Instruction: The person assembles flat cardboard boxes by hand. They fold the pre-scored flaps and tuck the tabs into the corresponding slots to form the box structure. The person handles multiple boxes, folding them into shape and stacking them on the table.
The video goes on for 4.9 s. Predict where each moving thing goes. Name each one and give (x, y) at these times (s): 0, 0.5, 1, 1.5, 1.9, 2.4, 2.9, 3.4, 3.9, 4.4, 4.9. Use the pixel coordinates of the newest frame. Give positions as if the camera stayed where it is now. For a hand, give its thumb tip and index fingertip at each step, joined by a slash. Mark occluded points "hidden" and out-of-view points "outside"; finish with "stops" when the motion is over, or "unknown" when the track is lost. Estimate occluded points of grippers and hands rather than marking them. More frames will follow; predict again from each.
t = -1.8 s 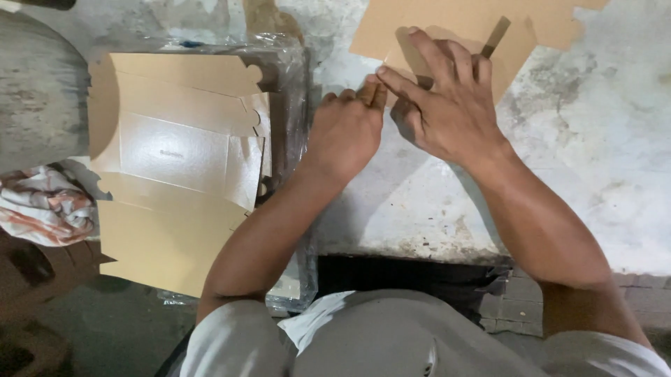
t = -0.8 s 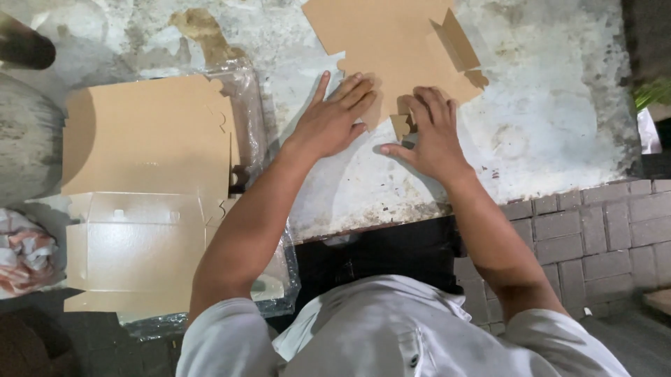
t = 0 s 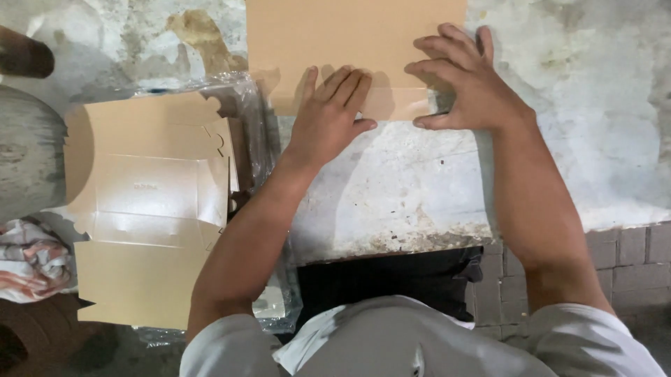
brown cardboard box blank: (356, 37) (360, 49) (368, 49) (370, 49) (374, 62) (353, 69) stops
left hand: (372, 126)/(368, 76) (378, 135)/(374, 81) (380, 136)/(377, 92) (380, 115)/(388, 99) (367, 118)/(380, 129) (384, 119)/(378, 92) (395, 134)/(395, 116) (390, 137)/(398, 121) (377, 169)/(365, 116) (376, 148)/(362, 121) (366, 162)/(361, 122)
right hand: (418, 124)/(411, 71) (408, 113)/(418, 96) (434, 114)/(439, 75) (450, 91)/(457, 73) (468, 126)/(461, 105) (428, 109)/(429, 80) (409, 120)/(425, 65) (430, 104)/(441, 52) (397, 126)/(406, 115) (378, 149)/(376, 116) (373, 141)/(380, 114)

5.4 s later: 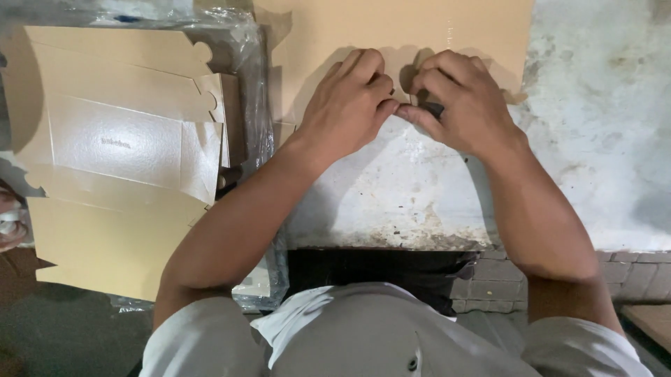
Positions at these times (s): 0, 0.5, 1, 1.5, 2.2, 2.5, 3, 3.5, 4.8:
brown cardboard box blank: (396, 31) (407, 38) (404, 28) (424, 51) (427, 34) (429, 67) (436, 51) (430, 46) (431, 40)
left hand: (395, 100)/(379, 98) (386, 125)/(390, 72) (395, 131)/(399, 90) (359, 85)/(373, 90) (311, 72)/(330, 35) (400, 93)/(392, 42) (396, 121)/(390, 95) (401, 126)/(413, 120) (387, 110)/(428, 102)
right hand: (397, 112)/(417, 89) (399, 116)/(414, 89) (431, 89)/(442, 77) (611, 1)/(601, 4) (511, 49)/(530, 20) (460, 155)/(450, 94) (446, 131)/(451, 97) (434, 98)/(458, 88) (614, 26)/(638, 17)

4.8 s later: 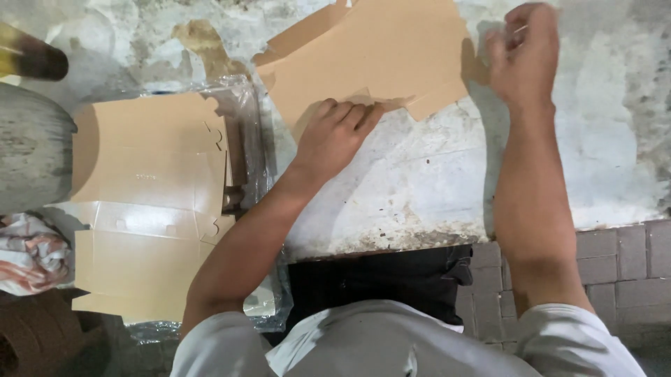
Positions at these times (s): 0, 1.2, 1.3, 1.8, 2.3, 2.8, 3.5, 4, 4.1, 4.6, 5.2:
brown cardboard box blank: (369, 61) (367, 57) (367, 60) (365, 58) (366, 63) (355, 57) (340, 58) (343, 55) (343, 58) (369, 56) (373, 60)
left hand: (351, 118)/(378, 105) (382, 126)/(385, 99) (381, 127)/(386, 102) (361, 119)/(365, 127) (366, 114)/(366, 119) (365, 110)/(365, 113) (378, 103)/(391, 98) (380, 122)/(394, 105) (382, 125)/(391, 106) (363, 122)/(371, 110) (400, 124)/(394, 108)
right hand: (499, 32)/(510, 22) (416, 128)/(415, 101) (416, 129)/(413, 100) (412, 136)/(414, 109) (424, 93)/(441, 97) (415, 118)/(414, 106) (405, 98)/(424, 83) (425, 96)/(441, 66) (415, 108)/(435, 72) (426, 170)/(423, 119) (420, 106)/(425, 111)

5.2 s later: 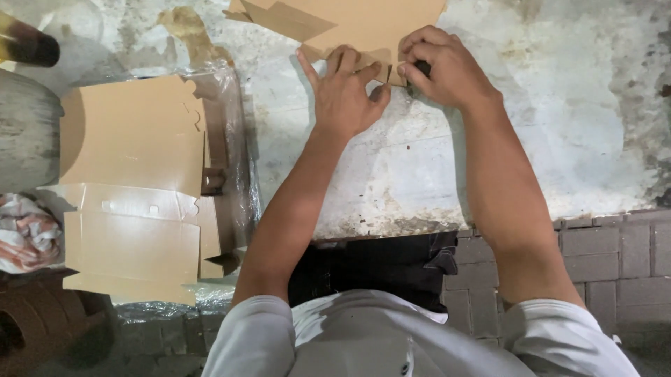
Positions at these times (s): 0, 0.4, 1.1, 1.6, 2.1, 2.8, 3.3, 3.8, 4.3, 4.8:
brown cardboard box blank: (354, 16) (356, 25) (385, 8) (361, 23) (362, 9) (370, 22) (366, 4) outside (354, 10) outside
left hand: (384, 85)/(378, 70) (396, 77)/(375, 67) (399, 101)/(389, 91) (336, 96)/(341, 93) (390, 103)/(386, 70) (399, 111)/(392, 80) (390, 105)/(378, 71) (367, 102)/(380, 78) (367, 101)/(376, 93) (370, 99)/(372, 90)
right hand: (403, 65)/(409, 71) (393, 77)/(413, 55) (479, 19)/outside (418, 69)/(407, 65) (405, 102)/(401, 72) (392, 92)/(409, 52) (429, 87)/(419, 52) (383, 83)/(407, 24) (380, 55)/outside (401, 29)/outside

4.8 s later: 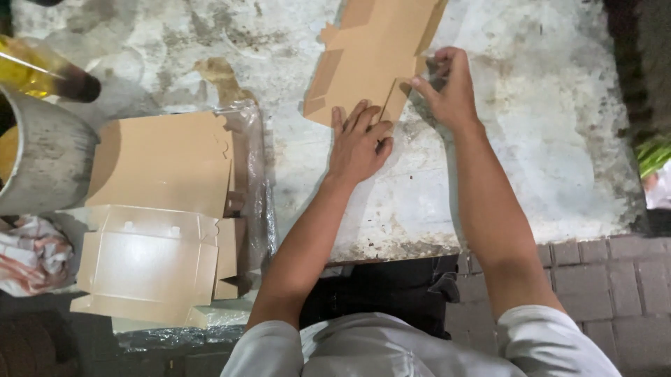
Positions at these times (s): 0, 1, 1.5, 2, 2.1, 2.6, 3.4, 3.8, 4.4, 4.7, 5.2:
brown cardboard box blank: (375, 44) (391, 35) (392, 37) (398, 36) (396, 39) (393, 46) (378, 60) (387, 61) (379, 53) (380, 51) (372, 102)
left hand: (386, 136)/(388, 129) (330, 113)/(341, 91) (331, 93)/(326, 82) (334, 88)/(336, 86) (334, 92)/(348, 75) (358, 98)/(344, 100) (347, 111)/(352, 80) (375, 112)/(400, 102) (335, 130)/(357, 104) (327, 122)/(341, 119) (336, 213)/(347, 148)
right hand: (414, 80)/(436, 57) (385, 123)/(389, 102) (426, 91)/(424, 92) (432, 91)/(434, 92) (437, 89)/(436, 91) (422, 124)/(424, 91) (417, 94)/(433, 82) (397, 103)/(436, 72) (412, 130)/(429, 78) (420, 131)/(429, 84) (433, 120)/(420, 113)

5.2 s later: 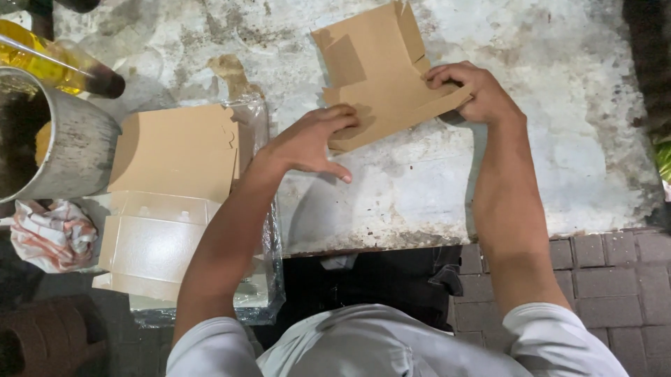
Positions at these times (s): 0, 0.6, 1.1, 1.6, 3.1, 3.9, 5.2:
brown cardboard box blank: (386, 75) (386, 81) (381, 67) (383, 68) (368, 65) (368, 78) (373, 66)
left hand: (349, 183)/(361, 122) (312, 132)/(337, 117) (338, 99)/(337, 101) (351, 119)/(345, 72) (348, 101)/(315, 81) (334, 150)/(326, 113) (350, 101)/(327, 97)
right hand: (448, 94)/(433, 87) (444, 113)/(426, 85) (425, 83)/(436, 81) (426, 101)/(424, 68) (408, 85)/(454, 35) (437, 89)/(410, 84) (400, 93)/(427, 75)

